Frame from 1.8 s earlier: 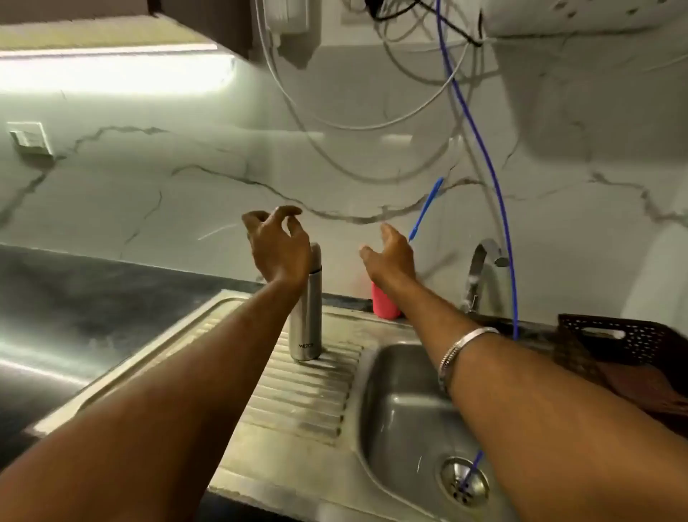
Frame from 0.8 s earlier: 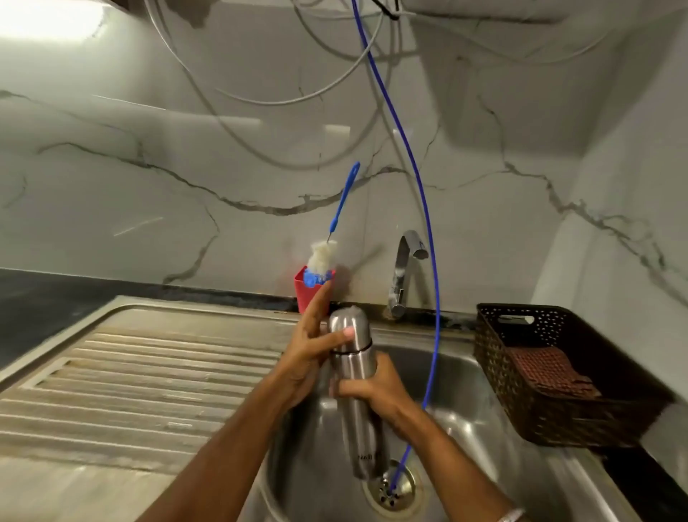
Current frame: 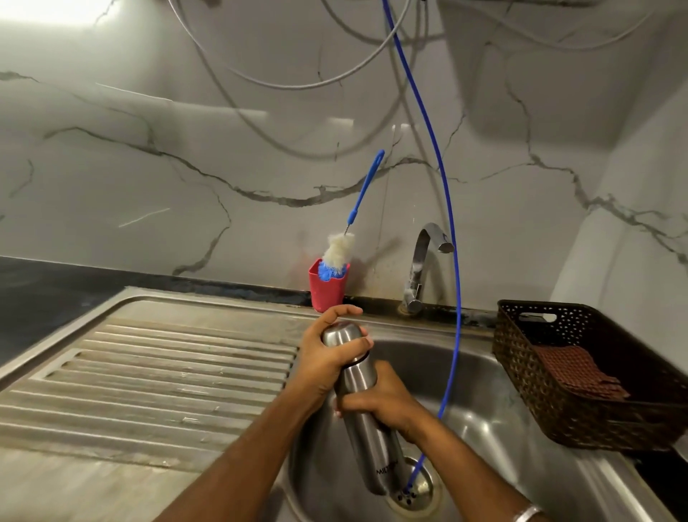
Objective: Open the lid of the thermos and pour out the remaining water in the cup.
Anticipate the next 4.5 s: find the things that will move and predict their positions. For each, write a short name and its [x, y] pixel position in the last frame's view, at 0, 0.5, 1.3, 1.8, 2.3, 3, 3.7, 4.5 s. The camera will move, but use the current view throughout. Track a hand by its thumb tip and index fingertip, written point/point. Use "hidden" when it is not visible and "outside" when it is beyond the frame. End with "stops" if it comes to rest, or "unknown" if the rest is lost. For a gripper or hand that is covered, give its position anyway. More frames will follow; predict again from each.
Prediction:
stainless steel thermos body: [370, 428] [375, 421] [397, 426] [401, 439] [406, 443] [410, 449] [403, 446] [402, 455]
steel thermos cup lid: [345, 342] [350, 339] [369, 356] [372, 368] [369, 381] [363, 395] [253, 410] [232, 430]
black thermos stopper: hidden hidden hidden hidden hidden hidden [356, 378] [377, 366]
left hand: [373, 343]/[360, 311] [375, 336]/[363, 318] [374, 362]/[366, 319] [358, 378]/[366, 347] [365, 383]/[375, 346] [366, 390]/[372, 367] [255, 424]/[274, 385] [410, 358]/[389, 308]
right hand: [339, 407]/[342, 383] [339, 397]/[346, 368] [355, 408]/[372, 363] [362, 422]/[373, 373] [366, 433]/[370, 384] [370, 448]/[370, 400] [366, 446]/[372, 403] [371, 446]/[367, 415]

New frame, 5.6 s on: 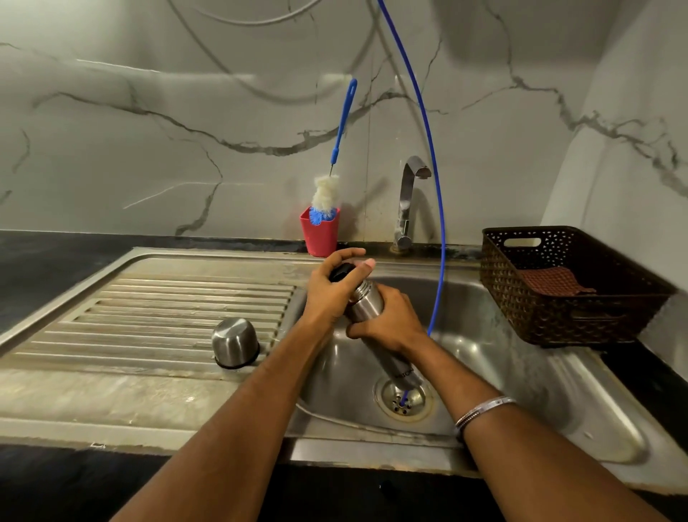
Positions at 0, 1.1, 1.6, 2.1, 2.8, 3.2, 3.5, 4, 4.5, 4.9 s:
stainless steel thermos body: [385, 338] [404, 348] [401, 349] [403, 350] [402, 354] [397, 356] [402, 356] [401, 348] [403, 349] [417, 348]
black thermos stopper: [344, 274] [359, 299] [352, 309] [353, 312] [355, 308] [350, 310] [350, 312] [308, 284] [259, 306] [255, 305]
left hand: [371, 267]/[364, 251] [369, 294]/[359, 280] [362, 293]/[359, 288] [360, 286]/[355, 289] [354, 322]/[367, 298] [364, 303]/[358, 281] [352, 316]/[364, 295] [327, 276]/[309, 255] [273, 306]/[269, 268] [314, 323]/[327, 315]
right hand: [345, 333]/[354, 294] [368, 350]/[371, 313] [366, 357]/[367, 316] [365, 361]/[368, 319] [365, 361]/[368, 322] [361, 361]/[362, 320] [364, 365]/[365, 328] [369, 350]/[369, 309] [369, 351]/[374, 314] [389, 355]/[396, 321]

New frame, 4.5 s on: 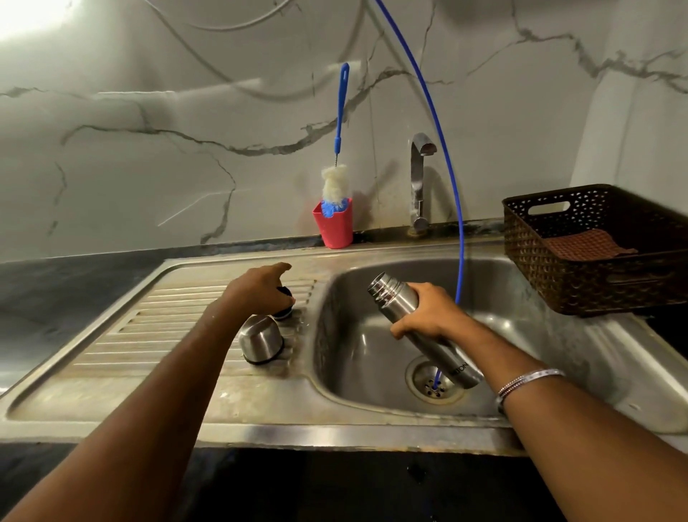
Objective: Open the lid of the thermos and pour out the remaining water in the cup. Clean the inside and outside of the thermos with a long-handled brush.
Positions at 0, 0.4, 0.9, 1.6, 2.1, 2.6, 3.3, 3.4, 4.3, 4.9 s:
stainless steel thermos body: [427, 333] [443, 329] [452, 338] [455, 343] [459, 346] [463, 347] [467, 343] [465, 340] [422, 325] [369, 297]
left hand: [293, 301]/[287, 265] [335, 314]/[348, 305] [337, 332]/[348, 318] [338, 332]/[349, 321] [339, 333]/[350, 321] [336, 334]/[348, 316] [339, 334]/[360, 314] [339, 335]/[361, 317] [396, 295]/[381, 288] [391, 279]/[366, 264]
right hand: [392, 337]/[395, 299] [413, 340]/[418, 305] [420, 356]/[425, 322] [422, 362]/[429, 328] [424, 365]/[431, 330] [420, 370]/[430, 330] [415, 369]/[433, 328] [420, 371]/[431, 327] [381, 304]/[404, 286] [361, 197]/[360, 184]

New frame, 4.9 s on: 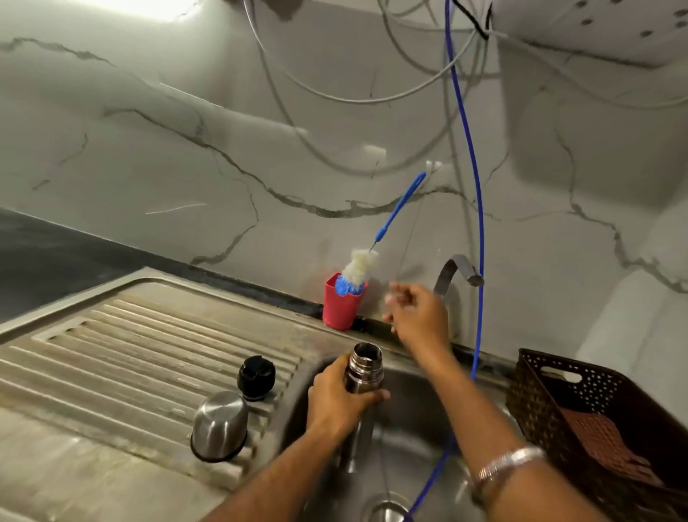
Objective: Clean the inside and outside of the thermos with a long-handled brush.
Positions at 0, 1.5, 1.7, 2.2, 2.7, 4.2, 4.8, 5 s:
stainless steel thermos body: [359, 409] [353, 407] [355, 411] [354, 440] [357, 443] [368, 466] [373, 465] [364, 464]
blue long-handled bottle brush: [380, 237] [392, 205] [427, 186] [450, 248] [443, 264] [419, 423] [429, 453] [414, 447]
left hand: [390, 398]/[367, 367] [386, 392]/[362, 361] [384, 393]/[359, 346] [389, 410]/[365, 367] [397, 435]/[385, 382] [409, 471]/[406, 414] [405, 491]/[411, 444] [395, 483]/[393, 443]
right hand: [390, 297]/[392, 283] [389, 206]/[388, 204] [427, 184]/[427, 184] [449, 242]/[450, 247] [435, 262]/[443, 261] [434, 403]/[433, 402] [442, 440]/[454, 445] [424, 427]/[435, 440]

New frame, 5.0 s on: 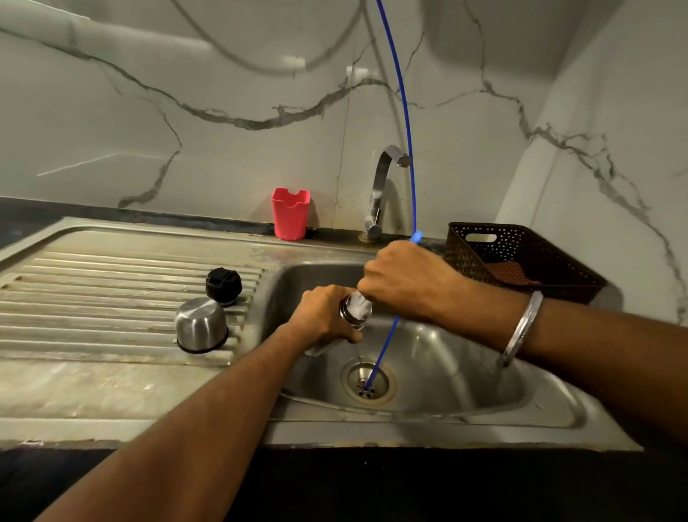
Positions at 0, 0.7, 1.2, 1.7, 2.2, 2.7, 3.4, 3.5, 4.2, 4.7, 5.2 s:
stainless steel thermos body: [333, 329] [333, 330] [336, 333] [330, 328] [322, 326] [324, 330] [319, 324] stops
blue long-handled bottle brush: [368, 297] [367, 285] [386, 296] [373, 304] [362, 312] [362, 316] [376, 311] [366, 312] [384, 318] [371, 322] [386, 327]
left hand: [360, 336]/[354, 308] [360, 334]/[344, 305] [364, 342]/[361, 309] [357, 334]/[355, 302] [345, 343]/[349, 307] [346, 343]/[349, 321] [343, 340]/[344, 309] [341, 338]/[344, 309] [342, 346]/[345, 322] [341, 346]/[349, 317] [337, 350]/[345, 319]
right hand: [374, 281]/[383, 289] [378, 257]/[382, 264] [414, 262]/[410, 267] [404, 290]/[409, 282] [381, 299]/[391, 313] [377, 295]/[387, 298] [390, 283]/[404, 291] [387, 299]/[388, 302] [401, 308]/[402, 302] [397, 329]/[392, 319] [408, 330]/[404, 322]

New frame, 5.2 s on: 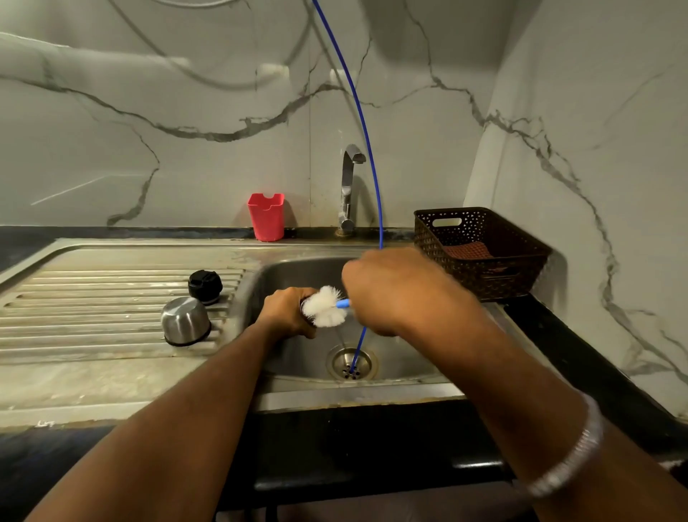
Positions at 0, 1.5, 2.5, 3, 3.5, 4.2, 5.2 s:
blue long-handled bottle brush: [341, 305] [346, 320] [348, 305] [337, 313] [345, 304] [367, 312] [355, 310]
right hand: [359, 305]/[357, 299] [359, 320]/[365, 321] [360, 294]/[362, 293] [349, 316]/[353, 312] [349, 303]/[349, 303] [371, 297]/[368, 287] [364, 297]/[361, 287]

